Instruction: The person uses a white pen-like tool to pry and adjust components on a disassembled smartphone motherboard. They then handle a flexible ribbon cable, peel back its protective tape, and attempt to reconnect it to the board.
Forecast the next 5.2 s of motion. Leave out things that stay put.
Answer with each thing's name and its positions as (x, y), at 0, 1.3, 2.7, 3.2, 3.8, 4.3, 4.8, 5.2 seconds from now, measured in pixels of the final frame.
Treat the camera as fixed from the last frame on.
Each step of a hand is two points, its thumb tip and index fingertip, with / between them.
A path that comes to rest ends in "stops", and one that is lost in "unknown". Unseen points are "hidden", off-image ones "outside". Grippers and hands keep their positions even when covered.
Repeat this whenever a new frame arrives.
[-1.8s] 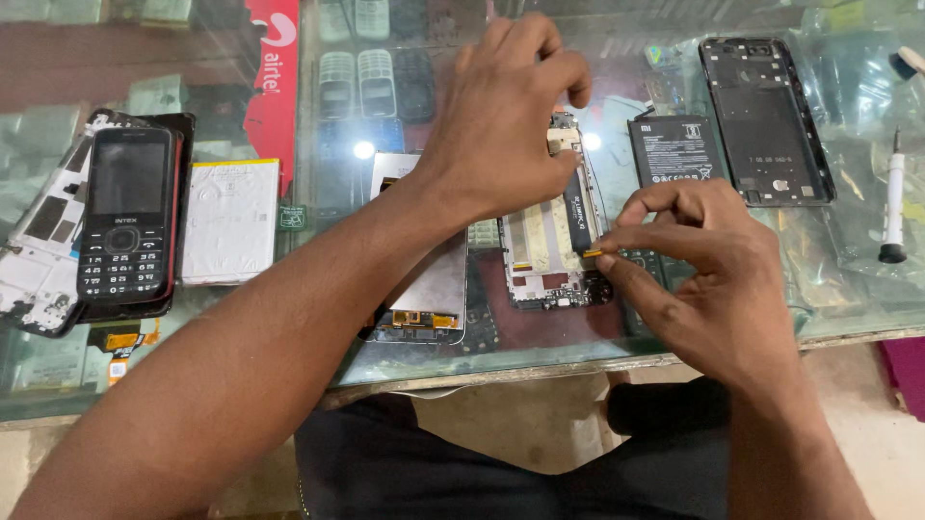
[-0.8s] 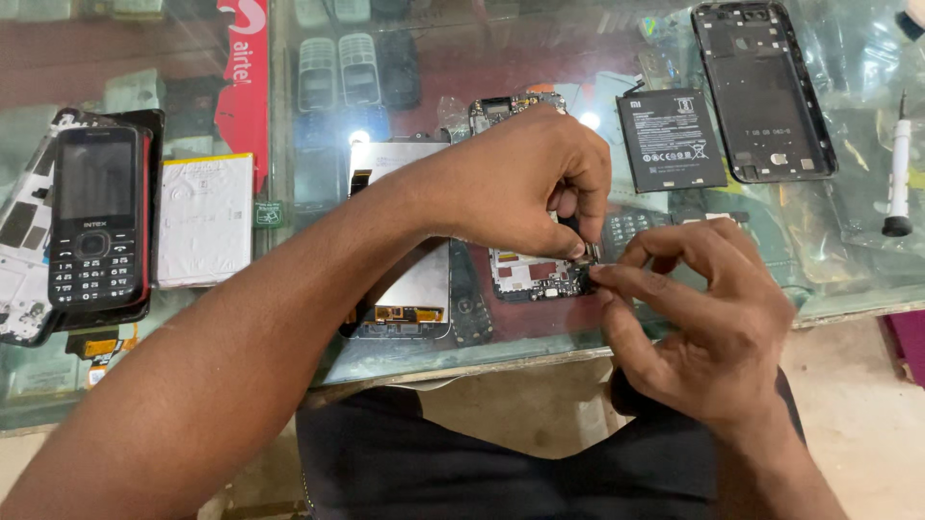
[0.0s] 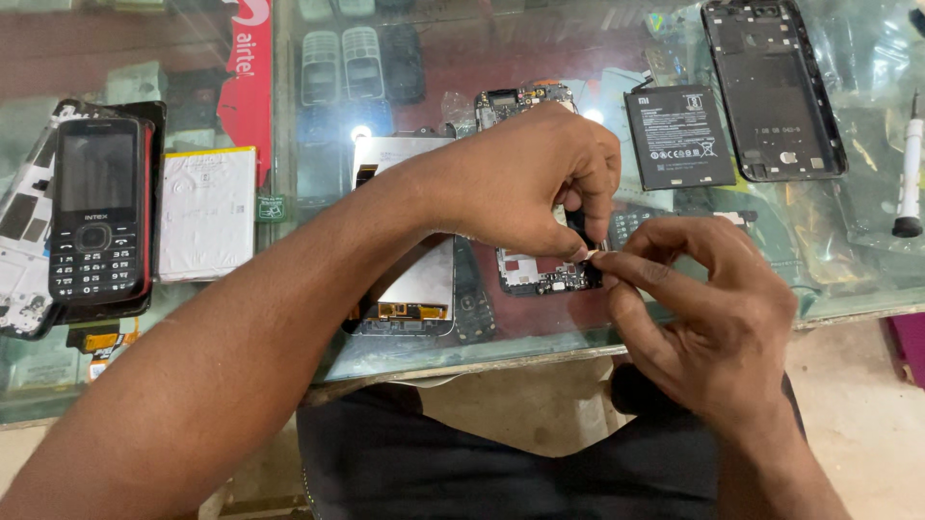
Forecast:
black flexible ribbon cable: (575, 221) (574, 217) (576, 204) (585, 203) (586, 214) stops
left hand: (572, 253)/(590, 242) (577, 251)/(591, 238) (566, 225)/(578, 213) (559, 199)/(571, 200) (550, 196)/(582, 215) stops
right hand: (618, 281)/(603, 255) (629, 281)/(619, 255) (613, 225)/(621, 214) (620, 240)/(621, 220) (625, 246)/(609, 223) (642, 252)/(607, 227) (630, 257)/(599, 236) (649, 253)/(602, 229)

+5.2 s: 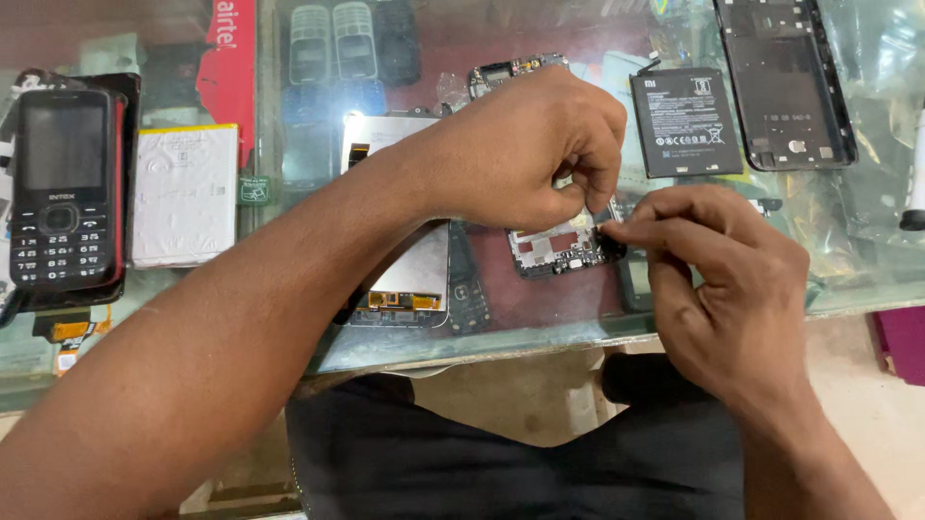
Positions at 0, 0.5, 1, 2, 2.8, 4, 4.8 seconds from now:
black flexible ribbon cable: (600, 212) (598, 213) (598, 214) (592, 205) (590, 196) (580, 171) (582, 180)
left hand: (566, 191)/(590, 205) (566, 186)/(588, 204) (572, 185)/(590, 203) (568, 190)/(586, 189) (580, 211)/(584, 186) (566, 101)/(562, 71) (603, 169)/(581, 83)
right hand: (663, 248)/(616, 222) (657, 244)/(619, 220) (664, 244)/(618, 218) (662, 262)/(609, 223) (685, 268)/(628, 214) (639, 254)/(605, 236) (655, 263)/(618, 220)

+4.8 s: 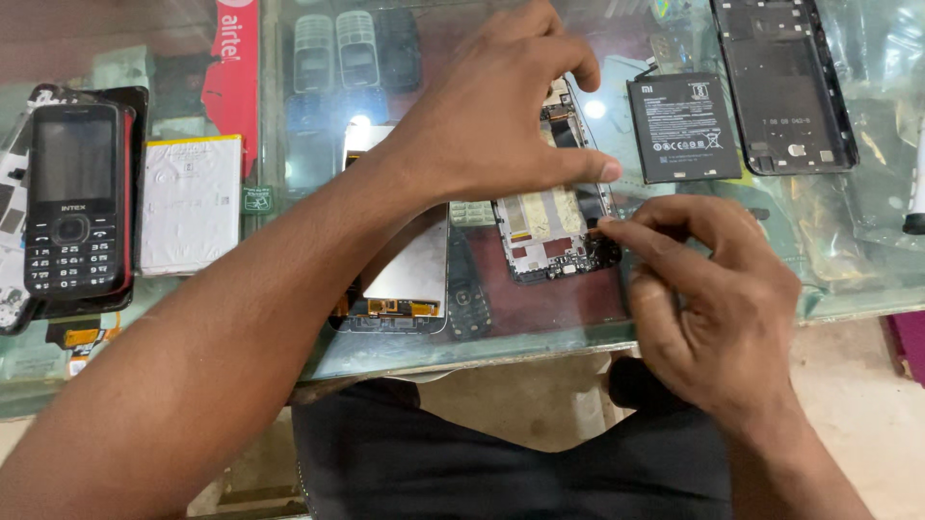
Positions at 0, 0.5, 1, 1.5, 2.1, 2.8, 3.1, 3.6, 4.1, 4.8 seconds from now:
left hand: (602, 174)/(580, 90) (584, 210)/(587, 86) (582, 159)/(581, 84) (571, 111)/(576, 102) (561, 110)/(566, 108) (563, 120)/(568, 109) (563, 122)/(567, 112) (565, 122)/(566, 115) (562, 123)/(564, 116) (565, 130)/(565, 119)
right hand: (654, 268)/(617, 224) (623, 260)/(601, 229) (623, 264)/(603, 230) (626, 261)/(603, 231) (625, 262)/(600, 230) (625, 268)/(607, 210) (580, 258)/(572, 191) (591, 251)/(580, 212) (635, 255)/(601, 229) (617, 258)/(602, 239)

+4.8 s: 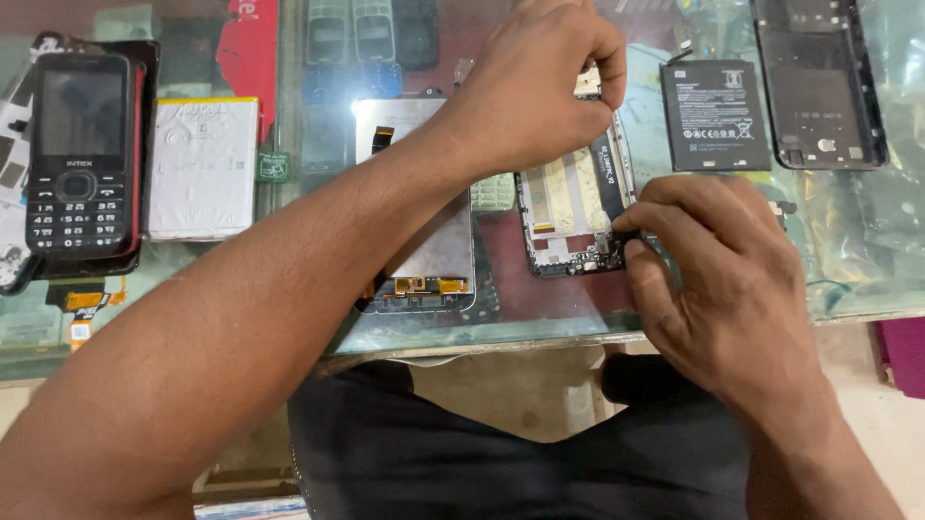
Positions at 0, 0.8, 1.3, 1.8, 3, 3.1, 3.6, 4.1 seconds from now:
black flexible ribbon cable: (607, 176) (612, 177) (619, 190) stops
white pen-like screwdriver: hidden hidden outside outside (681, 86) (682, 63) (665, 133) (693, 140)
left hand: (595, 114)/(596, 102) (600, 114)/(599, 102) (608, 115)/(605, 95) (589, 88)/(593, 67) (584, 102)/(586, 56) (589, 102)/(591, 62) (578, 104)/(582, 63) (584, 100)/(590, 60)
right hand: (645, 247)/(631, 227) (675, 237)/(640, 221) outside outside (608, 127)/(627, 89) (610, 104)/(635, 72) (632, 180)/(641, 158) (643, 184)/(661, 161)

